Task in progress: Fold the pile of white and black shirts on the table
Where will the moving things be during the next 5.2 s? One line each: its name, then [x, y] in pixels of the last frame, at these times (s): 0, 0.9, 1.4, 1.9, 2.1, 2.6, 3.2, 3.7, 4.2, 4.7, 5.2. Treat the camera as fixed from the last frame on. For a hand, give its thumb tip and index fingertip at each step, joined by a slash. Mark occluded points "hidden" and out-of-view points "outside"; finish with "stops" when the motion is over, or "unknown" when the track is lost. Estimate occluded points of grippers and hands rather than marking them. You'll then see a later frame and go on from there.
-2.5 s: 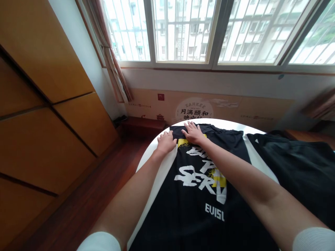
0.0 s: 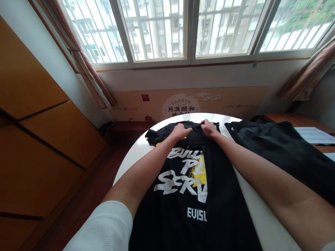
black T-shirt with white and yellow print: [189, 178] [190, 190] [189, 174] [188, 174] [188, 175] [189, 175] [186, 174] [189, 172] [198, 176] stops
right hand: [202, 126]/[200, 124] [201, 124]/[201, 125] [204, 123]/[205, 123] [204, 123]/[205, 124] [204, 123]/[205, 124] [205, 122]/[207, 121] [186, 165]/[186, 149] [184, 178]/[182, 154] [211, 130]/[207, 133] [205, 126]/[205, 123] [211, 129]/[209, 127]

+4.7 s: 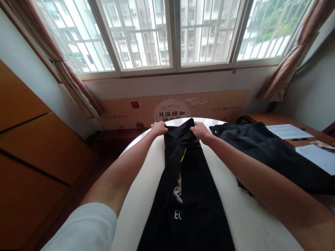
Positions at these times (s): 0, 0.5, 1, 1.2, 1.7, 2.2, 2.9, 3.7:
black T-shirt with white and yellow print: [186, 180] [188, 180] [183, 185] [181, 179] [184, 185] [182, 188] [182, 197] [165, 197]
left hand: [165, 132]/[166, 130] [166, 129]/[164, 126] [172, 144]/[169, 136] [167, 144]/[169, 137] [165, 145]/[168, 139] [163, 143]/[164, 139] [137, 246]/[145, 231] unknown
right hand: [190, 132]/[190, 130] [197, 134]/[196, 132] [174, 156]/[174, 149] outside/[155, 209] unknown

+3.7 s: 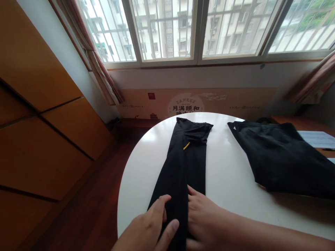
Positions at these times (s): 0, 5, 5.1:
black T-shirt with white and yellow print: [183, 174] [206, 184] [206, 183]
right hand: [178, 247]/[170, 226] [216, 138]/[210, 135] [213, 131]/[210, 128]

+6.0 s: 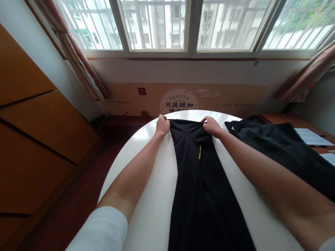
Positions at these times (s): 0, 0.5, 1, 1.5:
black T-shirt with white and yellow print: [200, 176] [196, 176] [192, 179] [199, 181]
left hand: [168, 121]/[167, 118] [177, 128]/[174, 131] [180, 146]/[171, 145] [174, 145]/[169, 146]
right hand: [205, 127]/[201, 123] [205, 124]/[203, 122] [187, 193]/[192, 165] [206, 207]/[207, 175]

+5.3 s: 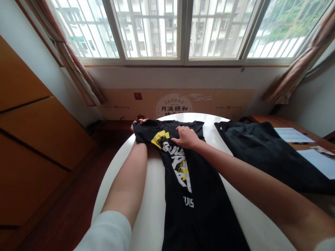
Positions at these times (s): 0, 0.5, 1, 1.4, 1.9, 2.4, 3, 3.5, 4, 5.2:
black T-shirt with white and yellow print: [191, 174] [191, 174] [203, 172] [200, 172] [195, 173] [195, 175] [189, 172] [190, 172] [190, 168] [184, 177]
left hand: [133, 120]/[137, 122] [152, 111]/[152, 113] [175, 130]/[169, 124] [189, 190]/[183, 189] [153, 210]/[134, 220] [166, 198]/[160, 220] [172, 131]/[166, 124] [186, 138]/[182, 133] [243, 154]/[228, 142] [181, 117]/[181, 117]

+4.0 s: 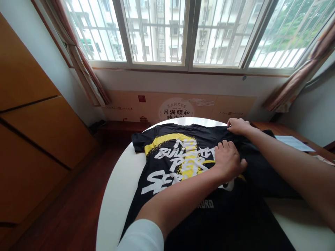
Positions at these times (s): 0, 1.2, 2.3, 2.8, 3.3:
black T-shirt with white and yellow print: [193, 171] [187, 180] [188, 187] [185, 189] hidden
left hand: [246, 160]/[231, 148] [187, 121]/[187, 121] unknown
right hand: [228, 129]/[228, 127] [186, 117]/[185, 114] outside/[254, 247] unknown

